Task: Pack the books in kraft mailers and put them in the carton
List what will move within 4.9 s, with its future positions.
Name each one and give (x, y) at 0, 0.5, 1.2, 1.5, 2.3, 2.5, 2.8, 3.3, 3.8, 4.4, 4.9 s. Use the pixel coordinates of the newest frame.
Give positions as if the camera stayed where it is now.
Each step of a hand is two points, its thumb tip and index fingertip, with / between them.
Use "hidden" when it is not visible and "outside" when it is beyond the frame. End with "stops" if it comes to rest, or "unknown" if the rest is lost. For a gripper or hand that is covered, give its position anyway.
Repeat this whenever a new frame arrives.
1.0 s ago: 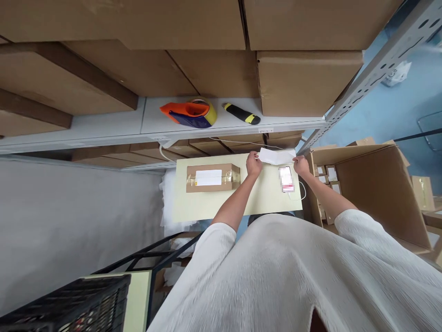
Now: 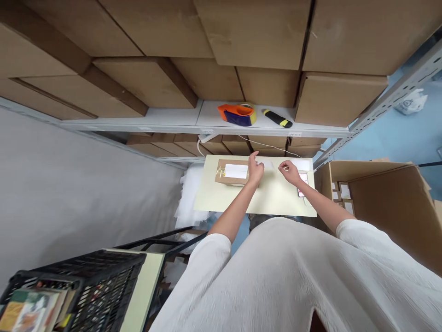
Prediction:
small taped cardboard box: (233, 172) (233, 172) (233, 172) (233, 172) (236, 175) (236, 175) (236, 176) (237, 175) (239, 175) (265, 180) (340, 208)
white shipping label: (267, 166) (239, 170) (236, 171) (238, 172) (238, 172) (238, 172) (237, 173) (239, 172) (244, 174) (269, 181) (342, 209)
left hand: (262, 166)/(258, 153) (231, 166)/(228, 153) (223, 164)/(222, 167) (225, 172)/(223, 166) (225, 172)/(227, 167) (226, 172)/(229, 166) (228, 179)/(234, 169) (231, 180)/(230, 166) (236, 190)/(242, 166) (259, 196)/(268, 172) (326, 222)/(346, 199)
right hand: (278, 168)/(279, 167) (244, 174)/(249, 165) (244, 171)/(248, 162) (245, 172)/(247, 162) (247, 171)/(248, 163) (246, 172)/(247, 163) (236, 180)/(238, 170) (238, 182)/(248, 167) (250, 183)/(258, 172) (277, 193)/(288, 180) (354, 233)/(375, 225)

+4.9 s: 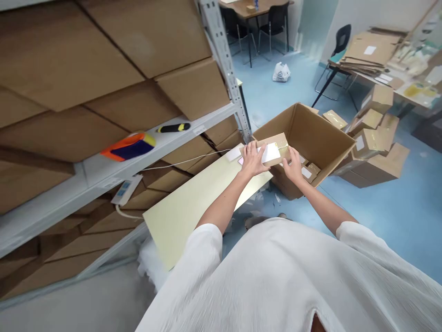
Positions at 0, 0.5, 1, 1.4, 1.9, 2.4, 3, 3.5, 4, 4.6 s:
small taped cardboard box: (267, 152) (298, 144) (293, 154) (293, 155) (294, 150) (288, 153) (287, 160) stops
white shipping label: (270, 152) (300, 146) (295, 155) (296, 156) (295, 150) (288, 153) (288, 160) stops
left hand: (268, 169)/(264, 144) (293, 159)/(299, 138) (284, 160)/(297, 150) (287, 161)/(299, 152) (287, 154)/(292, 144) (282, 155)/(284, 148) (282, 165)/(281, 157) (286, 163)/(286, 157) (286, 156)/(287, 154) (284, 156)/(285, 150)
right hand: (283, 159)/(289, 144) (308, 157)/(316, 143) (294, 169)/(302, 153) (296, 170)/(301, 153) (295, 163)/(301, 151) (288, 164)/(294, 155) (290, 168)/(294, 161) (292, 166)/(295, 162) (302, 163)/(304, 164) (300, 161)/(301, 158)

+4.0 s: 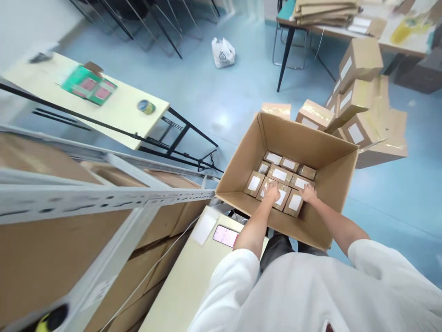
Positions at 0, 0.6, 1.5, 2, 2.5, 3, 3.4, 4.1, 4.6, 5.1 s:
left hand: (278, 192)/(277, 183) (278, 212)/(275, 198) outside/(208, 313) outside outside outside outside outside outside outside
right hand: (300, 190)/(302, 186) (301, 203)/(298, 193) (227, 297)/(219, 284) outside outside outside outside outside outside outside

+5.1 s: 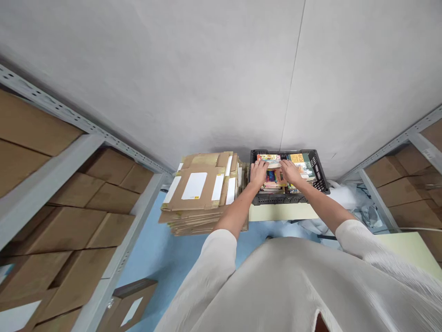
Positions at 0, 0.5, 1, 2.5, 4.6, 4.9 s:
small teal and white book: (273, 163) (301, 164) (375, 204) (420, 264) (431, 275) (423, 265)
left hand: (266, 170)/(270, 163) (292, 168)/(297, 163) (362, 205)/(366, 204) (398, 255)/(398, 260) (414, 280)/(417, 272) (402, 259)/(406, 257)
right hand: (282, 168)/(277, 162) (310, 170)/(307, 164) (376, 217)/(371, 208) (415, 283)/(406, 274) unknown

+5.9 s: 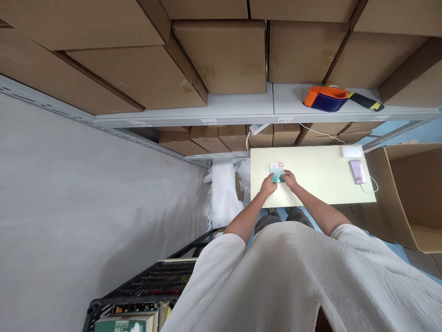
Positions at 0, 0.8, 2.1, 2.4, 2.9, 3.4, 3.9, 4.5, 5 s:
small teal and white book: (277, 172) (273, 169) (258, 159) stops
black and yellow utility knife: (366, 101) (366, 101) (366, 101) (366, 101) (362, 100) (368, 110) (351, 168) (344, 170) (347, 175)
left hand: (275, 184)/(275, 172) (272, 177)/(271, 168) (261, 178)/(262, 164) (264, 172)/(266, 162) (298, 170)/(299, 159) (312, 178)/(312, 170) (317, 183)/(318, 176) (306, 187)/(307, 181) (302, 180)/(304, 173)
right hand: (281, 176)/(282, 170) (278, 177)/(274, 174) (275, 176)/(272, 165) (309, 161)/(306, 153) (361, 110)/(362, 102) (365, 119)/(366, 112) (350, 173)/(350, 170) (343, 178)/(342, 174) (346, 133)/(343, 122)

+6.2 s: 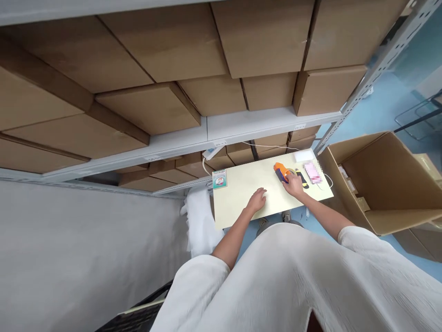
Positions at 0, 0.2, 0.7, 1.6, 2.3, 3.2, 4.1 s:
orange and blue tape dispenser: (282, 172) (287, 180) (289, 179) (289, 176) (289, 176) hidden hidden
left hand: (263, 198)/(267, 192) (265, 201)/(268, 194) (264, 202)/(267, 196) (227, 222)/(223, 212) (191, 252)/(187, 244) (204, 229)/(201, 225) (205, 228)/(204, 223)
right hand: (283, 181)/(284, 180) (288, 186)/(289, 184) (288, 187)/(290, 184) (238, 197)/(237, 195) (193, 220)/(193, 217) (204, 208)/(204, 204) (203, 208)/(204, 207)

